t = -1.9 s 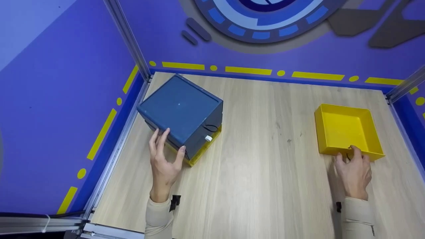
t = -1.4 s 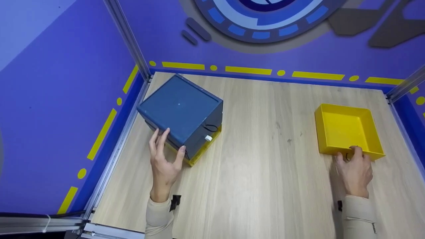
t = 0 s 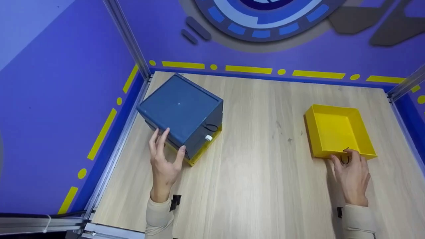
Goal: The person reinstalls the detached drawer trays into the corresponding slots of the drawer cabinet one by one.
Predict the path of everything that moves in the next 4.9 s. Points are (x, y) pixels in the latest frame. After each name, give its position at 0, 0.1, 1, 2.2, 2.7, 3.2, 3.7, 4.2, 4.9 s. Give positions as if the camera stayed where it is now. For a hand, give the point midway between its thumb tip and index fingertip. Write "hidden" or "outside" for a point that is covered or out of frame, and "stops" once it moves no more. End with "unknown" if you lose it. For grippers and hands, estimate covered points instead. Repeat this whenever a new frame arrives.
yellow drawer tray: (339, 132) (337, 133) (301, 137) (251, 155) (236, 161) (229, 160) (224, 160) (219, 155) (214, 151)
right hand: (341, 157) (338, 157) (307, 161) (264, 180) (252, 185) (246, 185) (242, 184) (237, 176) (227, 168)

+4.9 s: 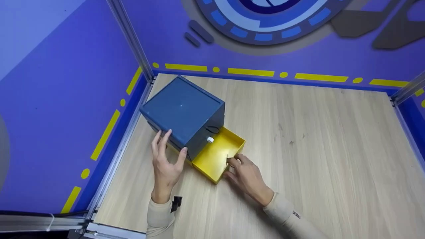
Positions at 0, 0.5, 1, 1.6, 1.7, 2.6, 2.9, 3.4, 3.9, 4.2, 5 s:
yellow drawer tray: (215, 153) (214, 152) (214, 152) (211, 151) (210, 151) (208, 149) stops
right hand: (228, 170) (225, 167) (230, 169) (223, 166) (221, 165) (213, 160) (213, 159) (212, 158) (212, 158) (216, 152) (223, 110)

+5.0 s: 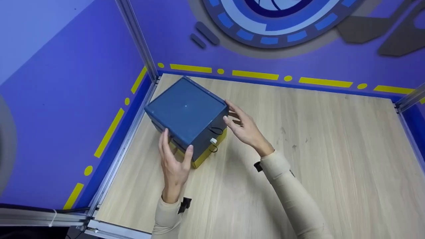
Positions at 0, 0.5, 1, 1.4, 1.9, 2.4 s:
yellow drawer tray: (209, 150) (210, 150) (216, 152) (224, 153) (234, 156) (236, 157)
dark blue drawer cabinet: (188, 118) (191, 118) (206, 117) (224, 116) (240, 119) (244, 120)
left hand: (181, 141) (182, 140) (189, 136) (200, 131) (213, 127) (215, 127)
right hand: (227, 112) (227, 114) (240, 123) (255, 132) (269, 142) (271, 144)

